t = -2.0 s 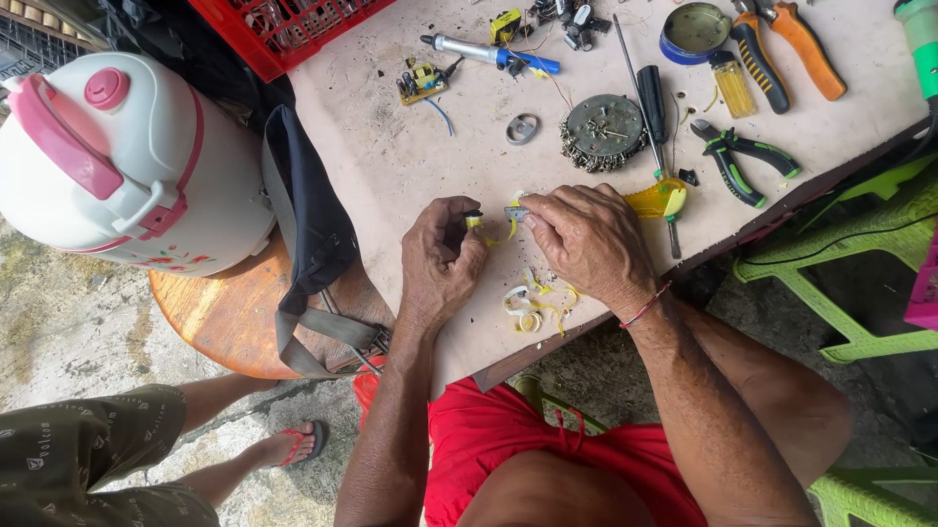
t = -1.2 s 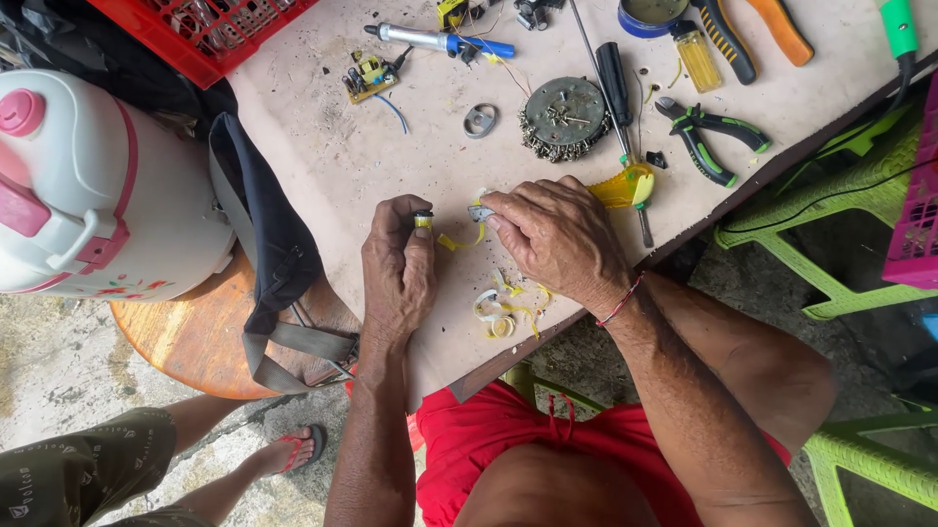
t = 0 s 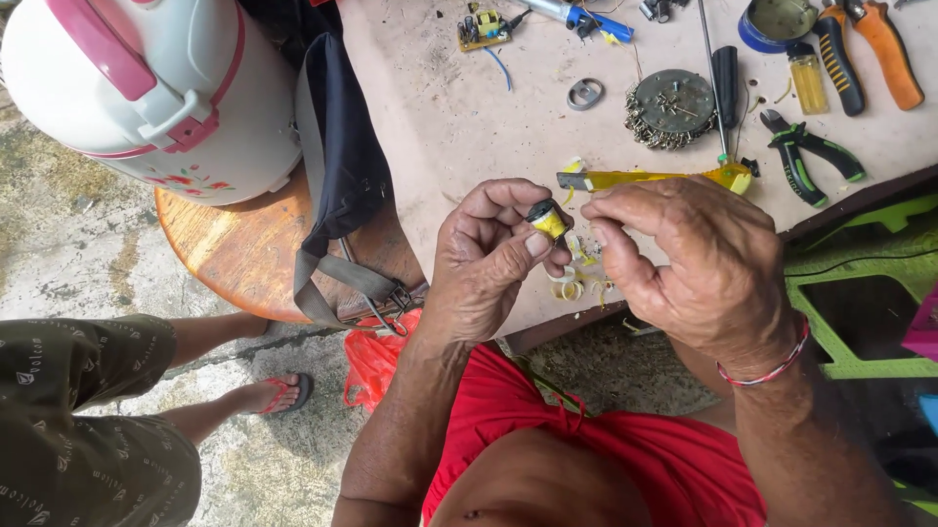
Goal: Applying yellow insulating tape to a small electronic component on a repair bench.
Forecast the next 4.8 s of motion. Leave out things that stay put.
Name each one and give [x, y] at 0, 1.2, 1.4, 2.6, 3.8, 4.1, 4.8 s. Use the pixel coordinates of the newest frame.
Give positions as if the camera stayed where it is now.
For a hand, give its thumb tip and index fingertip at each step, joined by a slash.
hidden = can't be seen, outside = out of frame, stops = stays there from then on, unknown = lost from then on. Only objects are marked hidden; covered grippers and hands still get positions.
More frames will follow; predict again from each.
small yellow-taped transformer: [548, 221] [559, 226] [553, 229] [585, 246] [616, 251] [615, 250] [584, 236]
yellow utility knife: [652, 180] [621, 185] [628, 163] [618, 280] [648, 290] [647, 286] [694, 254]
left hand: [545, 241]/[544, 200] [553, 241]/[552, 206] [548, 241]/[549, 207] [585, 271]/[579, 229] [611, 272]/[614, 231] [618, 277]/[610, 233] [574, 248]/[593, 214]
right hand: [598, 218]/[600, 198] [635, 202]/[624, 170] [646, 194]/[632, 142] [625, 299]/[604, 251] [655, 311]/[640, 256] [653, 307]/[639, 257] [693, 276]/[681, 217]

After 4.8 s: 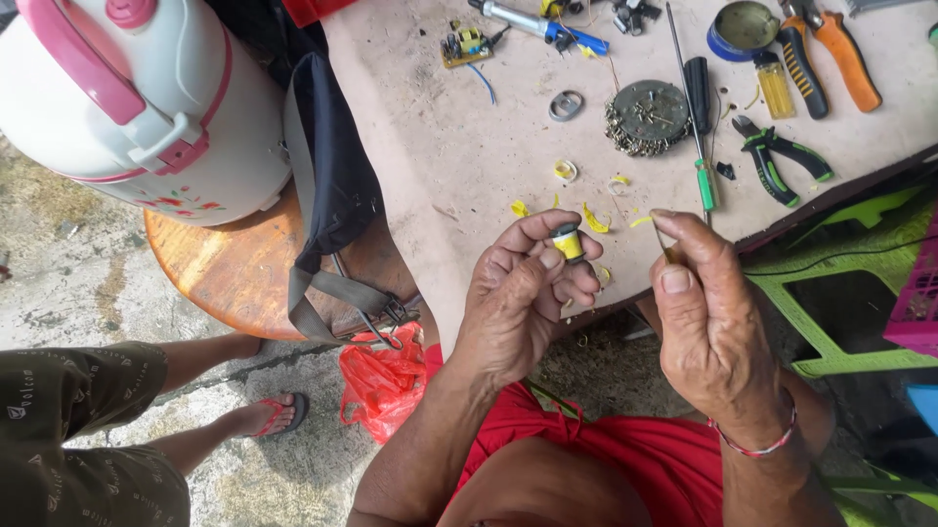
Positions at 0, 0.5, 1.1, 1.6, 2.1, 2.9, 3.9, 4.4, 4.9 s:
small yellow-taped transformer: [567, 243] [550, 231] [599, 265] [612, 272] [613, 260] [614, 270] [596, 287] [608, 279] [626, 285]
yellow utility knife: [673, 256] [851, 259] [627, 298] [637, 299] [674, 298] [665, 316] [776, 311] [647, 319] [659, 317]
left hand: [558, 255]/[575, 221] [543, 252]/[555, 204] [597, 295]/[602, 239] [612, 300]/[616, 252] [615, 290]/[618, 237] [618, 300]/[627, 246] [596, 314]/[617, 272] [611, 305]/[603, 274] [621, 308]/[624, 284]
right hand: [673, 277]/[659, 221] [670, 287]/[662, 220] [630, 320]/[621, 266] [649, 316]/[628, 274] [677, 326]/[658, 261] [656, 334]/[648, 266] [749, 323]/[753, 263] [640, 340]/[623, 276] [674, 339]/[638, 289]

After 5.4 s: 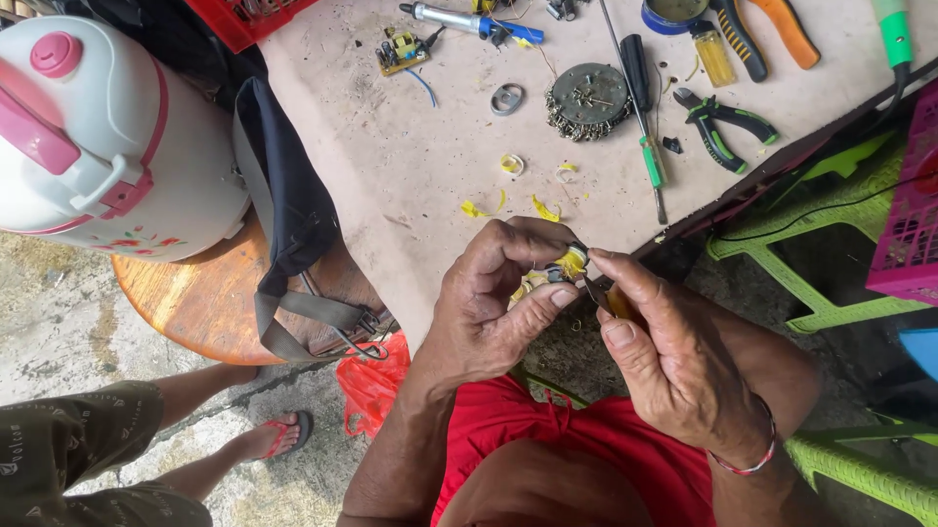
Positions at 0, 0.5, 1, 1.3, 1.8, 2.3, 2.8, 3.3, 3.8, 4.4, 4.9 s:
small yellow-taped transformer: [569, 263] [569, 263] [570, 277] [544, 258] [554, 258] [558, 257] [568, 252] [585, 268] [575, 260] [553, 247] [572, 226]
yellow utility knife: [616, 300] [613, 300] [602, 303] [623, 290] [594, 295] [599, 288] [603, 286] [625, 291] [651, 276] [656, 268] [686, 264]
long strip of yellow tape: hidden hidden hidden hidden hidden hidden hidden [596, 256] [605, 241] [600, 235] [629, 224]
left hand: [566, 294]/[555, 264] [573, 291]/[562, 263] [552, 305]/[570, 285] [537, 285]/[529, 255] [554, 282]/[543, 259] [556, 283]/[549, 262] [566, 277]/[559, 249] [568, 294]/[576, 258] [579, 273]/[580, 245] [561, 262]/[554, 222] [579, 245]/[562, 213]
right hand: [617, 329]/[600, 260] [606, 319]/[589, 264] [637, 309]/[624, 262] [621, 314]/[614, 250] [590, 315]/[574, 252] [601, 310]/[576, 258] [604, 307]/[586, 248] [624, 302]/[609, 251] [640, 291]/[635, 238] [649, 288]/[649, 235] [678, 287]/[677, 230]

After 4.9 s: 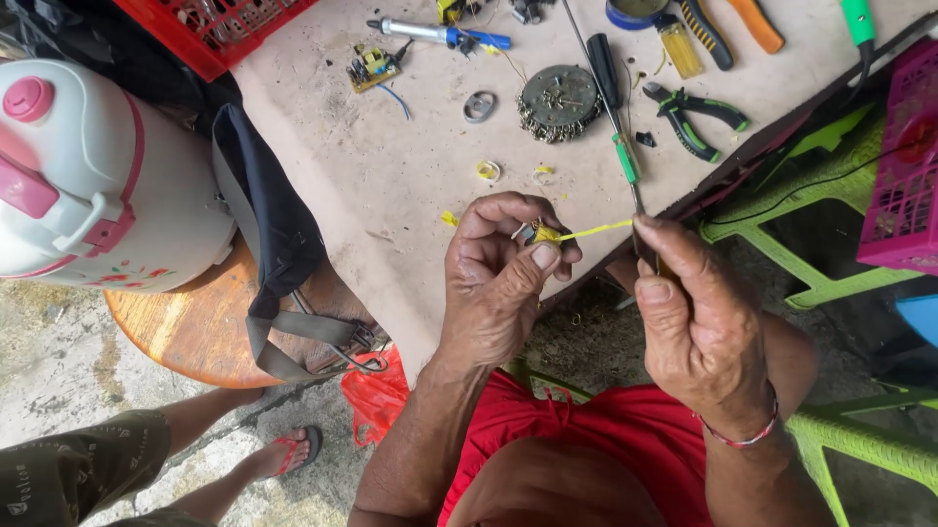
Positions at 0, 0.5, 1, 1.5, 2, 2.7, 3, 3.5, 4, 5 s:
small yellow-taped transformer: [541, 236] [531, 252] [495, 260] [495, 234] [485, 248] [507, 244] [504, 253] [528, 252] [528, 252] [533, 264]
yellow utility knife: [655, 265] [667, 284] [651, 235] [735, 229] [554, 261] [639, 266] [581, 260] [593, 262] [586, 260] [584, 269]
long strip of yellow tape: [596, 230] [594, 249] [564, 226] [665, 181] hidden hidden hidden hidden [421, 317] [421, 317]
left hand: [549, 254]/[530, 223] [535, 275]/[515, 219] [488, 282]/[483, 227] [499, 252]/[497, 210] [475, 265]/[478, 215] [525, 258]/[496, 237] [520, 264]/[498, 241] [527, 268]/[514, 240] [522, 268]/[511, 245] [531, 270]/[522, 245]
right hand: [649, 288]/[645, 231] [657, 304]/[659, 247] [645, 260]/[645, 196] [714, 257]/[724, 181] [555, 274]/[545, 206] [590, 248]/[580, 241] [536, 249]/[547, 239] [547, 255]/[541, 230] [547, 263]/[561, 253] [564, 262]/[567, 246]

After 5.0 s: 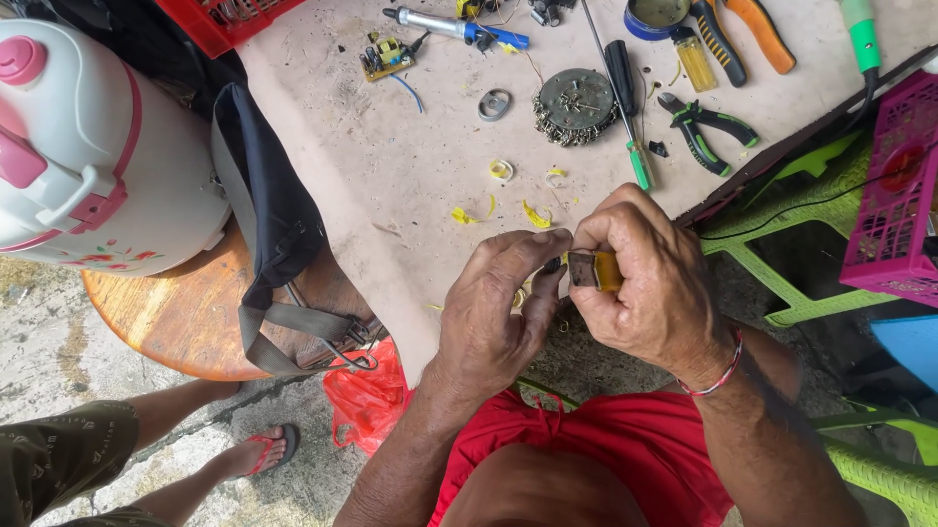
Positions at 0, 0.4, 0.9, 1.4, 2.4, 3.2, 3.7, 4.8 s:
small yellow-taped transformer: [555, 263] [562, 250] [557, 275] [554, 266] [576, 270] [565, 266] [576, 279] [537, 254]
yellow utility knife: [604, 271] [634, 258] [630, 272] [628, 300] [660, 267] [694, 269] [723, 259] [776, 268]
left hand: [552, 270]/[548, 243] [579, 278]/[551, 226] [552, 288]/[557, 255] [570, 292]/[558, 252] [574, 265]/[587, 242] [555, 280]/[588, 245] [575, 293]/[588, 252] [540, 264]/[547, 236]
right hand: [583, 263]/[588, 247] [599, 255]/[602, 268] [594, 258]/[592, 261] [584, 266]/[593, 269] [630, 235]/[633, 244] [657, 242]/[665, 252] [701, 224]/[713, 228] [743, 218]/[773, 226]

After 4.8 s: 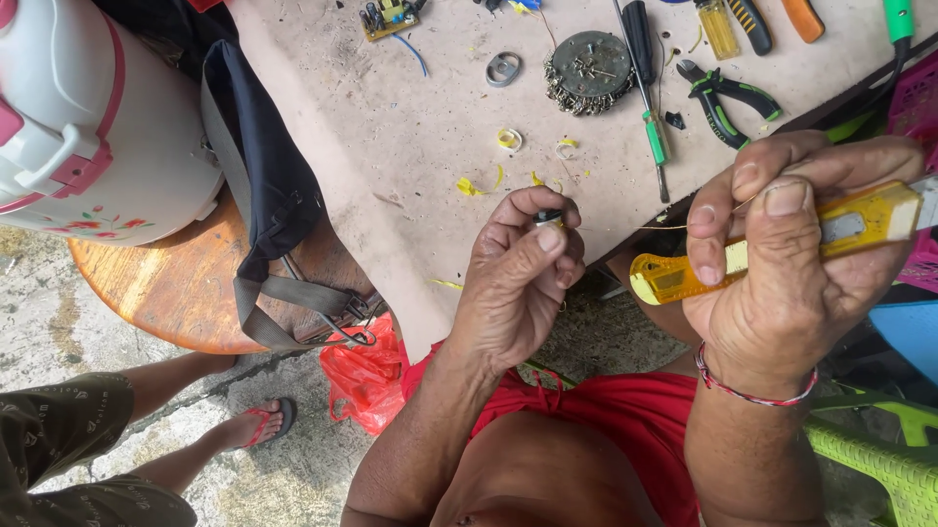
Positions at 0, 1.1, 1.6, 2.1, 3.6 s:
small yellow-taped transformer: [550, 222] [476, 232] [374, 227] [452, 231] [522, 274]
yellow utility knife: [806, 239] [819, 195] [483, 138] [514, 153] [514, 153]
left hand: [553, 233]/[560, 205] [489, 238]/[483, 217] [404, 220]/[372, 190] [482, 242]/[440, 221] [559, 275]/[571, 278]
right hand: [783, 180]/[812, 191] [768, 140]/[789, 147] [480, 145]/[461, 96] [524, 236]/[510, 180] [602, 269]/[599, 265]

